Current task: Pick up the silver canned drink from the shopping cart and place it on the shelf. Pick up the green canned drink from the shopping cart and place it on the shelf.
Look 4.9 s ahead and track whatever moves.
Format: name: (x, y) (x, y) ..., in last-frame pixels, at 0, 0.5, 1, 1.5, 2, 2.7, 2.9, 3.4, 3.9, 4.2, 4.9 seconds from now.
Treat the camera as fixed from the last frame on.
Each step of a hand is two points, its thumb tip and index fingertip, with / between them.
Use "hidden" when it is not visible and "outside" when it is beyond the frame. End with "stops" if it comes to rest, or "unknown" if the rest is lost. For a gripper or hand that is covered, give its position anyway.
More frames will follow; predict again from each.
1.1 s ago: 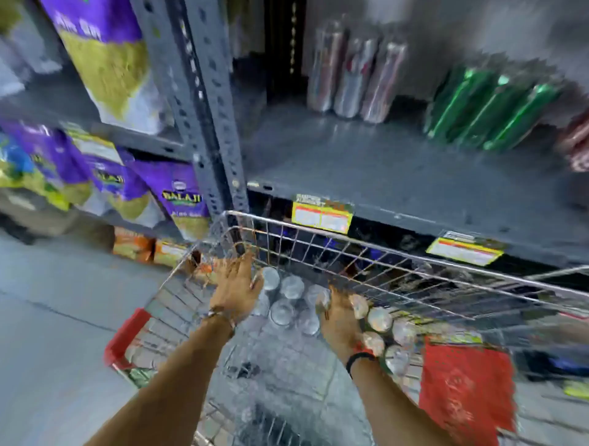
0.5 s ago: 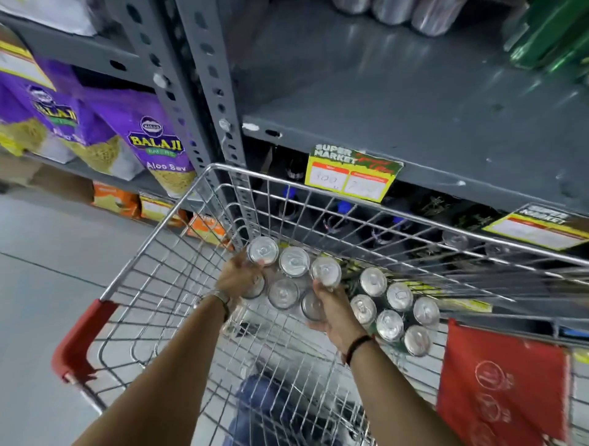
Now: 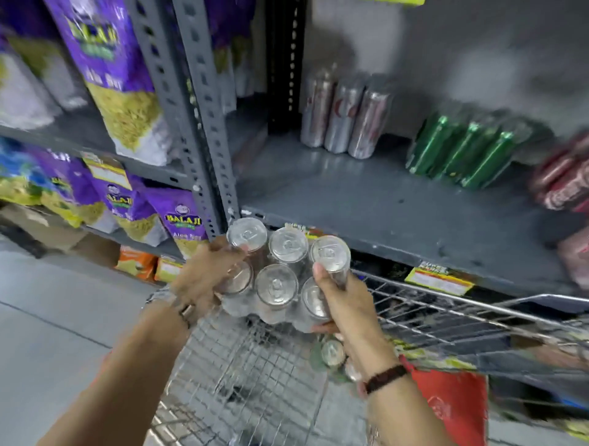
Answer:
silver Diet Coke six-pack: (281, 274) (322, 155) (319, 147) (317, 152) stops
green soda can six-pack: (339, 357) (339, 357) (339, 357) (362, 353) (361, 361) (400, 310) (454, 265) (476, 180) (467, 186) (456, 196) (475, 206)
left hand: (246, 243)/(243, 250) (283, 131)/(295, 126) (275, 134)/(279, 127) (339, 302)/(333, 269) (352, 344)/(341, 322) (369, 288)/(366, 273) (415, 238)/(400, 227) (452, 151)/(446, 155) (448, 214)/(413, 189) (416, 238)/(400, 208) (430, 242)/(412, 210)
right hand: (312, 257)/(313, 269) (354, 114)/(358, 139) (401, 144)/(390, 164) (381, 355)/(400, 354) (369, 364)/(380, 357) (431, 295)/(439, 297) (487, 236)/(492, 244) (509, 149)/(524, 157) (471, 230)/(493, 201) (463, 238)/(486, 218) (468, 254)/(502, 236)

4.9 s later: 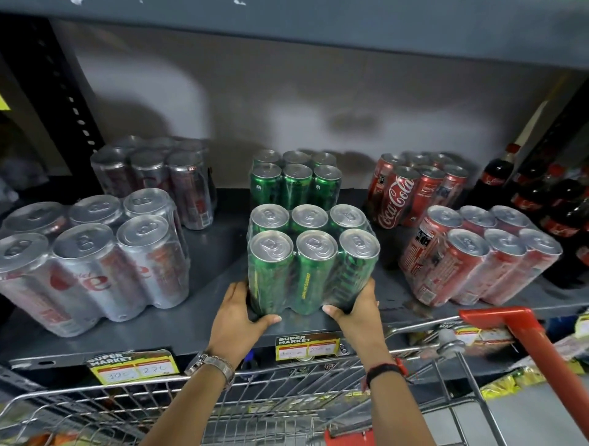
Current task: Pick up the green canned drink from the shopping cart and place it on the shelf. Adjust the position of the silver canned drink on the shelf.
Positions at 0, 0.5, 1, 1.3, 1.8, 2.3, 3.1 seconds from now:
silver Diet Coke six-pack: (92, 262) (92, 262) (92, 262) (92, 262) (92, 262) (114, 266) (122, 268)
left hand: (280, 313)/(256, 281) (287, 314)/(261, 284) (283, 314)/(260, 286) (280, 319)/(252, 269) (78, 347)/outside (90, 326)/(62, 297) (91, 335)/(76, 303)
right hand: (323, 310)/(348, 278) (334, 311)/(352, 280) (334, 311)/(353, 282) (329, 311)/(373, 275) (134, 319)/(179, 258) (155, 319)/(182, 290) (148, 324)/(186, 292)

